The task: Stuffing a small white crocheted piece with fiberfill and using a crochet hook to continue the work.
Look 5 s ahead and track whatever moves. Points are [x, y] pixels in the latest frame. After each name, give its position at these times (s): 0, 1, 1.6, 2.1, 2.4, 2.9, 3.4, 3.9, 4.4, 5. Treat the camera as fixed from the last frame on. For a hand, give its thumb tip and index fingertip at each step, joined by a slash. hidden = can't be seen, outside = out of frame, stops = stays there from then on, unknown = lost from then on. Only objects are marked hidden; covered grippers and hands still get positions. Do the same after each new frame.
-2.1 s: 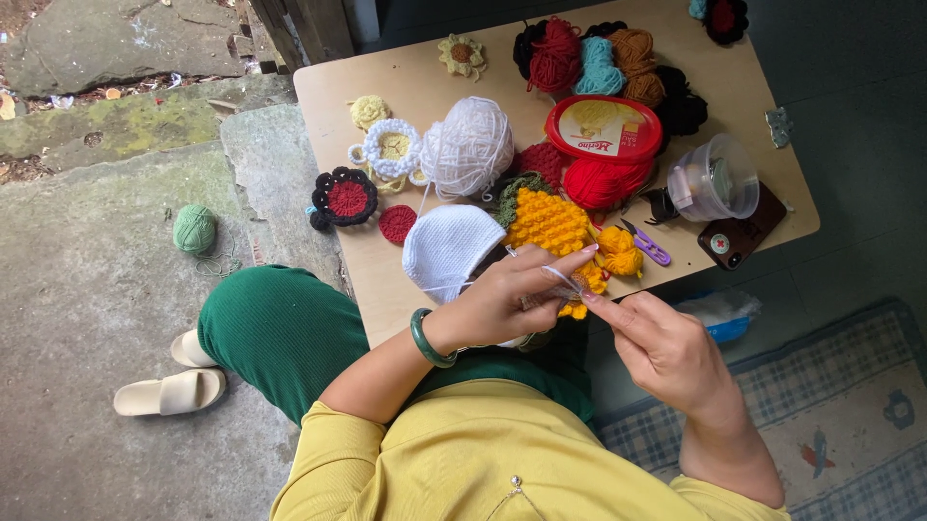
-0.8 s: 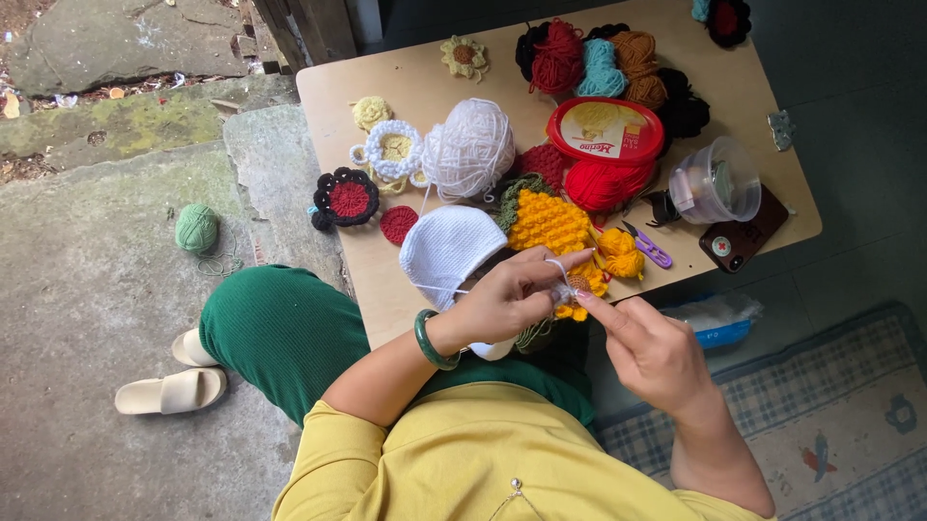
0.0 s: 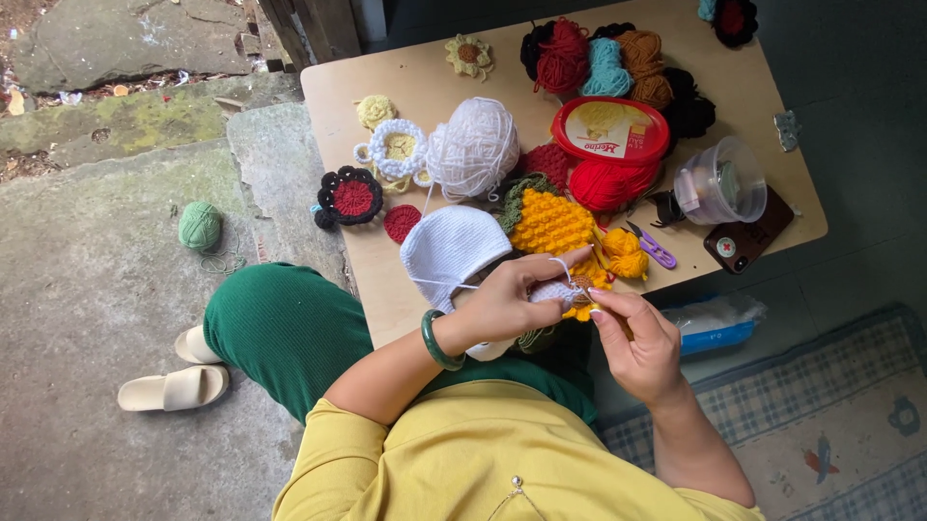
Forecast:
yellow-handled crochet hook: [595, 305] [606, 331] [617, 332] [603, 300] [594, 305] [595, 302] [590, 296] [584, 298] [590, 314] [592, 307]
left hand: [569, 303]/[573, 295] [564, 309]/[595, 289] [569, 318]/[596, 291] [571, 306]/[595, 267] [570, 313]/[587, 274] [568, 305]/[592, 263] [571, 292]/[589, 256] [565, 293]/[566, 272] [564, 302]/[570, 293] [556, 307]/[578, 274]
right hand: [597, 314]/[594, 290] [611, 332]/[597, 322] [623, 333]/[606, 313] [610, 310]/[593, 287] [617, 319]/[590, 305] [616, 320]/[587, 298] [596, 309]/[581, 282] [591, 303]/[575, 285] [594, 315]/[576, 282] [594, 313]/[587, 296]

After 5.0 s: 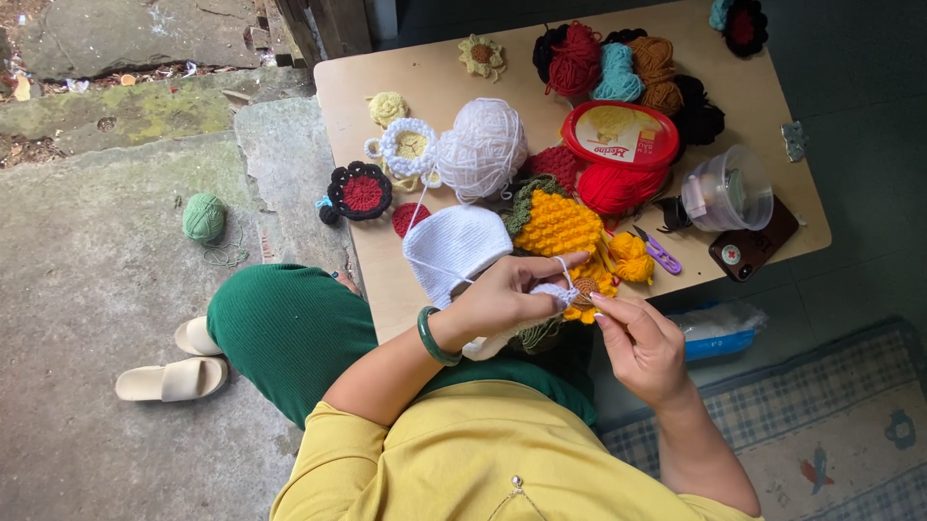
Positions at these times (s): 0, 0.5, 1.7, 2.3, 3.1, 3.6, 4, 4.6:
yellow-handled crochet hook: [597, 310] [601, 327] [599, 329] [599, 316] [592, 306] [605, 309] [589, 311] [600, 315]
left hand: [562, 308]/[584, 276] [567, 311]/[601, 286] [575, 326]/[594, 307] [574, 318]/[601, 268] [584, 298]/[586, 243] [566, 306]/[579, 285] [573, 306]/[598, 252] [566, 315]/[594, 269]
right hand: [599, 316]/[592, 298] [608, 334]/[593, 321] [602, 330]/[585, 302] [626, 333]/[592, 312] [598, 314]/[589, 285] [607, 317]/[582, 295] [595, 315]/[587, 292] [601, 323]/[597, 314]

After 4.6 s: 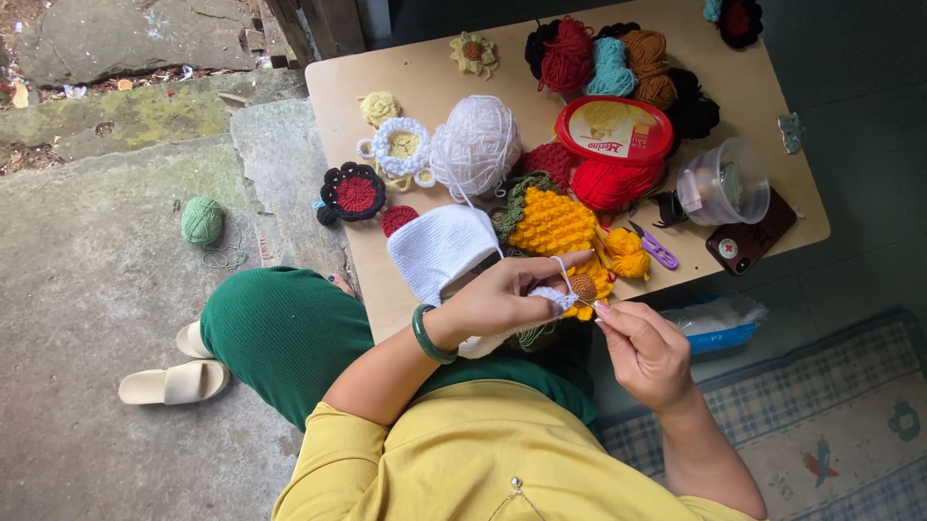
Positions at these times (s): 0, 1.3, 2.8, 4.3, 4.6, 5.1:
yellow-handled crochet hook: [597, 311] [600, 322] [595, 340] [608, 315] [610, 312] [609, 330]
left hand: [562, 311]/[590, 265] [574, 322]/[605, 270] [555, 347]/[589, 342] [582, 326]/[600, 250] [586, 331]/[610, 263] [581, 343]/[615, 281]
right hand: [598, 320]/[594, 310] [605, 326]/[587, 303] [651, 343]/[589, 340] [638, 328]/[606, 315] [660, 340]/[611, 307] [662, 352]/[616, 327]

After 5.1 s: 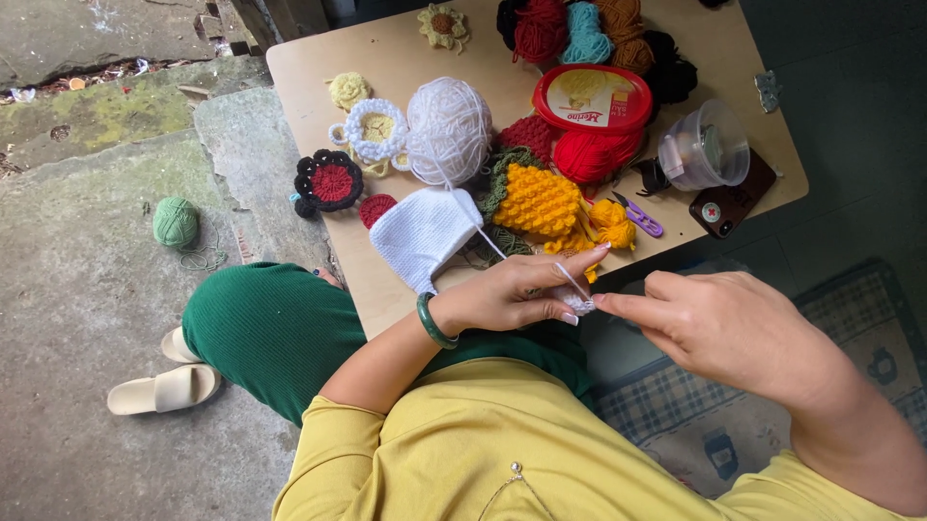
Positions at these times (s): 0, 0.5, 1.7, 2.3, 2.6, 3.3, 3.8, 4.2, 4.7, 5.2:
yellow-handled crochet hook: [598, 302] [591, 319] [586, 325] [587, 320] [588, 314] [594, 304] [614, 309] [584, 321] [590, 307] [594, 295]
left hand: [572, 318]/[602, 253] [567, 326]/[608, 273] [563, 335]/[577, 326] [559, 324]/[604, 263] [557, 319]/[599, 253] [569, 313]/[593, 287] [565, 332]/[606, 281] [559, 331]/[607, 269] [562, 317]/[599, 248] [577, 303]/[594, 221]
right hand: [652, 321]/[605, 299] [645, 327]/[595, 313] [622, 316]/[584, 329] [607, 320]/[584, 324] [597, 323]/[580, 320] [624, 308]/[592, 300] [620, 313]/[581, 317] [611, 310]/[579, 324] [596, 314]/[579, 303] [594, 301]/[593, 276]

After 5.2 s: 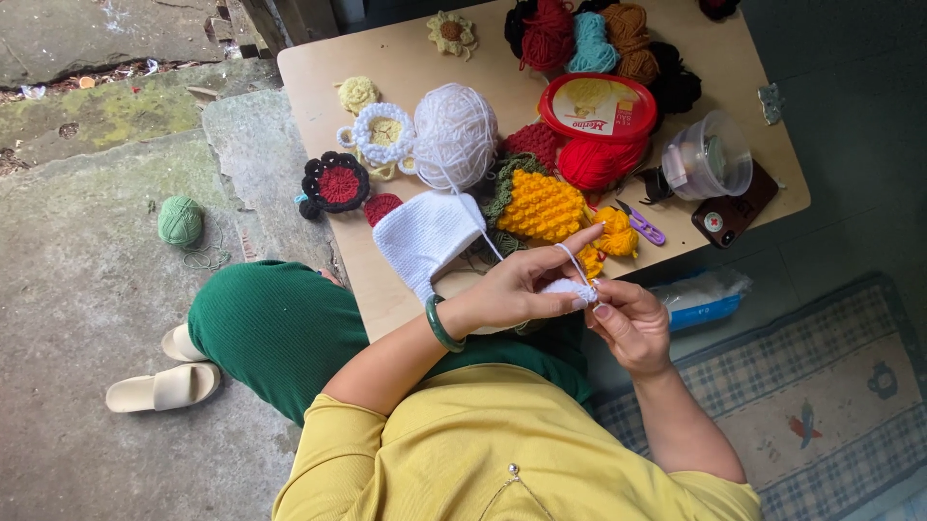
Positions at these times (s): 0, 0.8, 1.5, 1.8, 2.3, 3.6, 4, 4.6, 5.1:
yellow-handled crochet hook: [598, 301] [621, 313] [585, 294] [586, 297] [584, 285] [590, 310] [600, 316] [589, 307] [596, 299]
left hand: [582, 308]/[601, 228] [579, 303]/[603, 258] [582, 288]/[593, 247] [582, 289]/[584, 227] [574, 295]/[581, 266] [559, 309]/[596, 259] [568, 307]/[578, 294] [576, 297]/[588, 278] [560, 295]/[567, 292]
right hand: [598, 308]/[598, 283] [619, 316]/[592, 308] [593, 298]/[586, 278] [589, 298]/[585, 284] [595, 299]/[579, 277] [610, 320]/[594, 318] [603, 314]/[581, 291] [594, 296]/[590, 275] [598, 306]/[591, 293]

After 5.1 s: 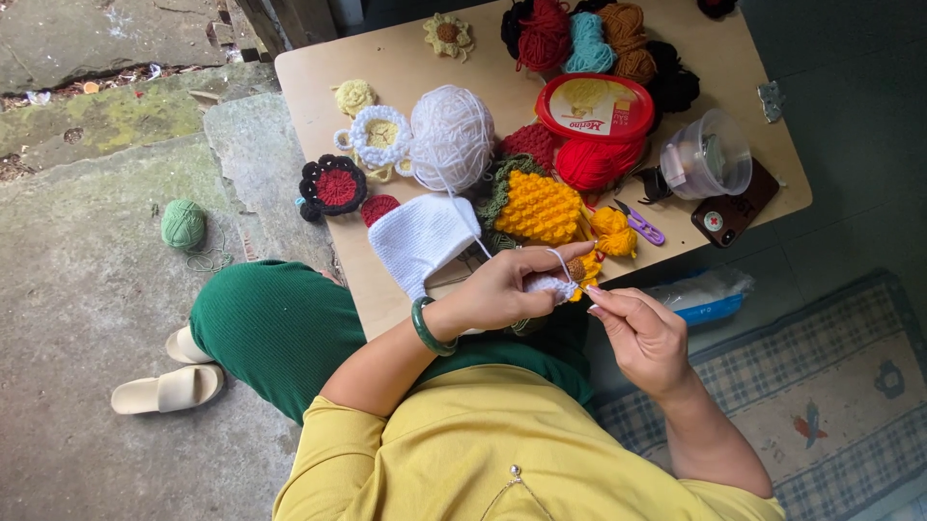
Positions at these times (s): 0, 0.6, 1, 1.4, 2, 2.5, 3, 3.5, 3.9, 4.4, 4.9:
white crocheted piece with long strap: [420, 246] [421, 243] [425, 245] [424, 247] [420, 248] [438, 251] [471, 285] [439, 181] [440, 200] [437, 210] [487, 240]
yellow-handled crochet hook: [592, 298] [605, 312] [605, 321] [610, 321] [600, 302] [633, 265] [658, 210] [608, 87] [586, 143] [589, 203] [688, 218]
left hand: [556, 294]/[563, 291] [571, 307]/[588, 282] [583, 340]/[601, 259] [573, 329]/[599, 280] [571, 299]/[590, 257] [550, 271]/[563, 258] [445, 250]/[444, 222] [382, 228]/[400, 210] [436, 233]/[443, 223] [397, 194]/[435, 229] [451, 298]/[468, 276]
right hand: [595, 306]/[587, 292] [605, 316]/[597, 295] [588, 332]/[590, 295] [587, 328]/[593, 304] [600, 306]/[584, 288] [611, 266]/[619, 255] [611, 215]/[635, 139] [572, 17]/[572, 41] [588, 87]/[565, 93] [588, 188]/[583, 160] [714, 201]/[721, 161]

